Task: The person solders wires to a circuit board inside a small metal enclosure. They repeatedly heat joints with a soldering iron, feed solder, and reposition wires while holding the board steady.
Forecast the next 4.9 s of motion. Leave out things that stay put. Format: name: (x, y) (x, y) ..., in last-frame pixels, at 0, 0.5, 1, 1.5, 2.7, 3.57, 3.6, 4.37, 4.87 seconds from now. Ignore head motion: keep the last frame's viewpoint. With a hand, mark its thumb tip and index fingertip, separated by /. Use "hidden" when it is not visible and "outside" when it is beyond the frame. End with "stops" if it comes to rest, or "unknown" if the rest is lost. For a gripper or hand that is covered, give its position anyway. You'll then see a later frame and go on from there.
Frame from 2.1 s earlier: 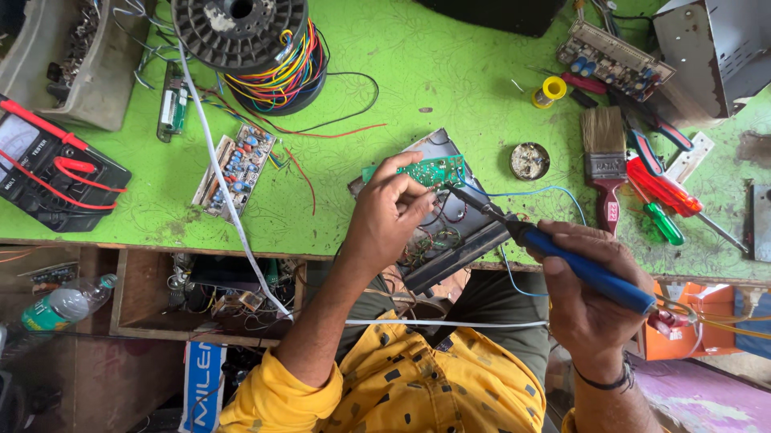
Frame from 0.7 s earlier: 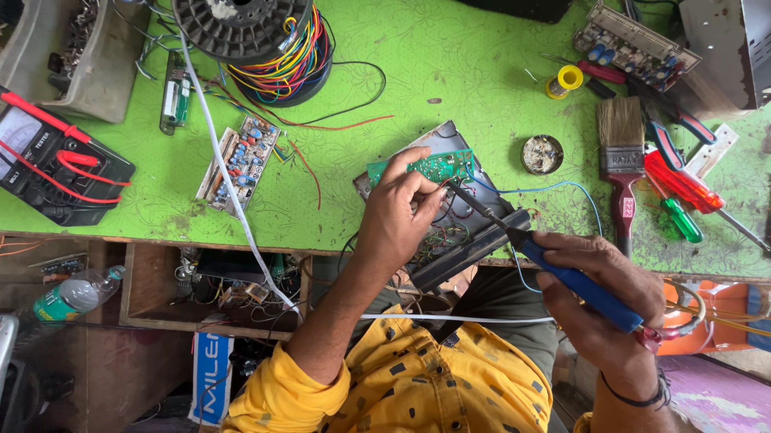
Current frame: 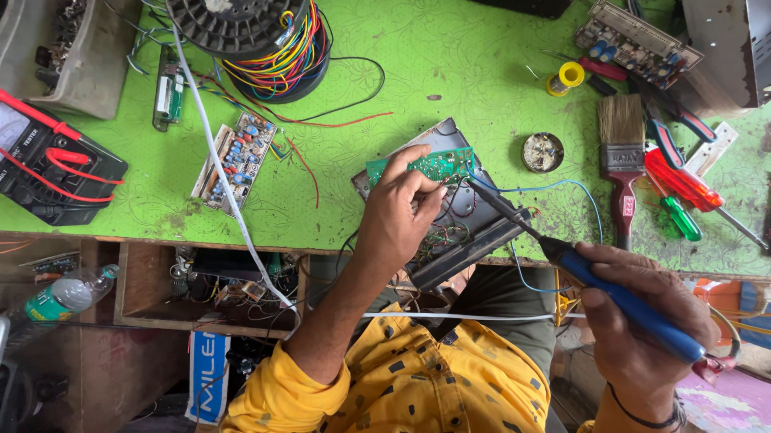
blue-handled soldering iron: (576, 262) (615, 264) (562, 262) (542, 260) (526, 269) (551, 280) (551, 280) hidden hidden
left hand: (444, 192)/(432, 192) (454, 192)/(451, 175) (450, 185)/(442, 182) (451, 184)/(443, 182) (451, 183)/(443, 180) (449, 181)/(442, 178) (450, 181)/(442, 178) (448, 171)/(437, 167) (328, 170)/(318, 145)
right hand: (587, 286)/(601, 273) (636, 295)/(650, 290) (567, 276)/(583, 263) (542, 272)/(553, 259) (525, 293)/(530, 274) (544, 308)/(565, 291) (544, 309)/(566, 292) outside unknown

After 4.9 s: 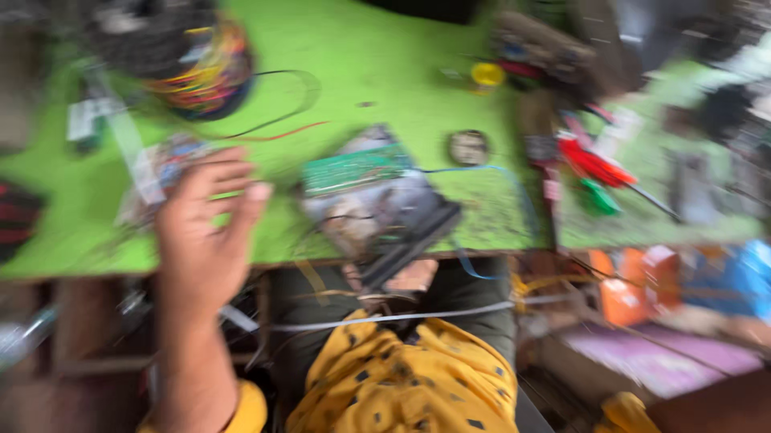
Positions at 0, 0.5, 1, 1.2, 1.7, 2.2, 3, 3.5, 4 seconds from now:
small metal enclosure with black front panel: (379, 210) (379, 210) (379, 208) (376, 207) (378, 205) (369, 206) (377, 199) (377, 198) (384, 192)
left hand: (265, 183)/(252, 160) (338, 240)/(328, 210) (368, 242)/(363, 232) (338, 239)/(345, 220) (326, 238)/(318, 224) (331, 208)/(325, 193) (326, 210)/(311, 180) (338, 237)/(347, 233) (330, 180)/(335, 174)

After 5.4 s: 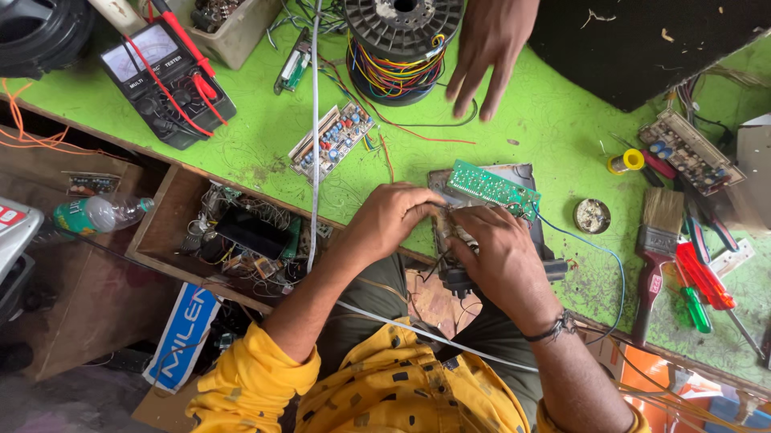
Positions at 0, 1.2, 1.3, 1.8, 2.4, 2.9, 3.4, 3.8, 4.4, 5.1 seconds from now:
green circuit board: (494, 190) (483, 192) (477, 191) (490, 188) (493, 188) (493, 188) (493, 188) (490, 189) (480, 185) (483, 190)
left hand: (437, 208)/(440, 198) (454, 212)/(453, 209) (454, 212)/(451, 209) (459, 207)/(458, 198) (463, 218)/(465, 217) (468, 206)/(470, 208) (437, 194)/(436, 195) (448, 209)/(445, 203) (438, 204)/(435, 210) (433, 204)/(432, 201)
right hand: (450, 243)/(453, 216) (498, 201)/(500, 183) (496, 200)/(497, 184) (508, 204)/(505, 179) (499, 221)/(500, 216) (509, 214)/(510, 210) (507, 211)/(512, 209) (506, 194)/(514, 177) (495, 177)/(488, 172) (488, 189)/(495, 166)

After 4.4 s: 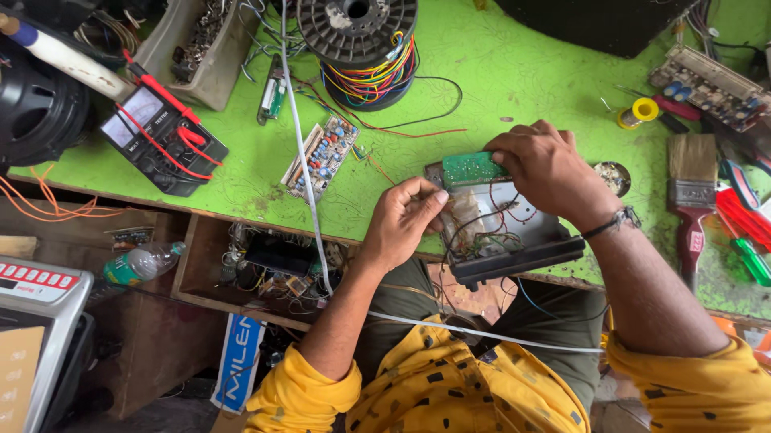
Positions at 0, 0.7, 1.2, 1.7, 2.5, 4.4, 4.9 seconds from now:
left hand: (443, 196)/(443, 203) (439, 196)/(438, 194) (452, 199)/(452, 200) (449, 196)/(443, 194) (445, 194)/(443, 190) stops
right hand: (498, 156)/(491, 152) (490, 172)/(494, 146) (469, 193)/(465, 181) (468, 198)/(462, 187) (518, 221)/(535, 178) outside (582, 268)/(603, 249)

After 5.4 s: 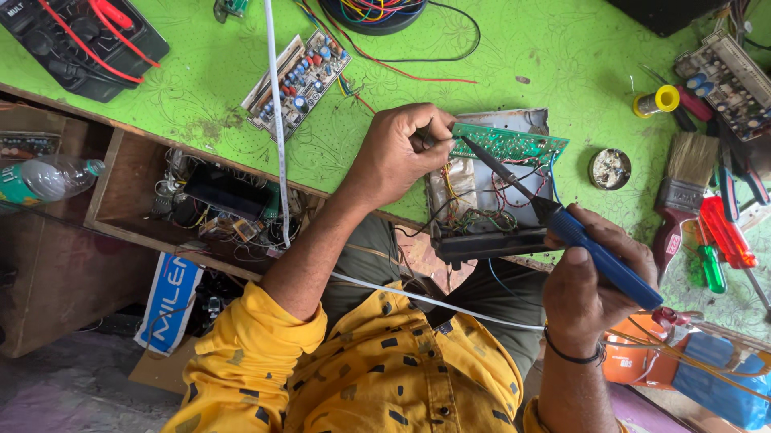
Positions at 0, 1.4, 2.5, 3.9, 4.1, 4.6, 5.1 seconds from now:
blue-handled soldering iron: (561, 223) (574, 230) (593, 264) (672, 305) (681, 307) (658, 286) (701, 302)
green circuit board: (508, 144) (508, 144) (511, 152) (546, 192) (556, 176) (552, 165) (555, 176)
left hand: (452, 146)/(439, 143) (452, 147)/(437, 144) (454, 173)/(462, 152) (509, 303)/(471, 313) (498, 291)/(471, 306) (527, 254)/(514, 252) (517, 264)/(492, 285)
right hand: (582, 253)/(604, 236) (596, 261)/(616, 244) (447, 296)/(503, 264) (537, 320)/(586, 334) (550, 313)/(595, 331) (530, 295)/(585, 310) (591, 298)/(638, 307)

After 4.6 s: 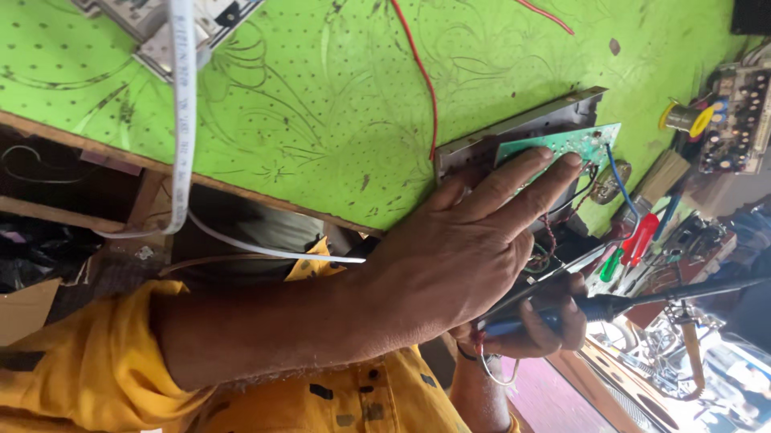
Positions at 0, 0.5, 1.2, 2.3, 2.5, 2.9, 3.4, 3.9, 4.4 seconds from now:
blue-handled soldering iron: (608, 308) (612, 305) (622, 303) (596, 306) (592, 306) (594, 311) (531, 277) (660, 187) (666, 107)
green circuit board: (557, 150) (568, 176) (584, 193) (583, 179) (583, 174) (578, 185) (579, 167) (563, 158) (552, 137)
left hand: (508, 258)/(485, 243) (502, 277)/(469, 294) (489, 280)/(495, 275) (497, 277)/(475, 285) (503, 270)/(482, 283) (499, 305)/(489, 295) (462, 165)/(466, 117) (469, 110)/(460, 80) (482, 137)/(485, 122)
right hand: (477, 278)/(532, 309) (517, 274)/(559, 294) (527, 266)/(574, 279) (471, 268)/(527, 301) (462, 277)/(523, 303) (490, 284)/(520, 308) (389, 289)/(461, 275) (563, 179)/(602, 167) (549, 127)/(562, 109)

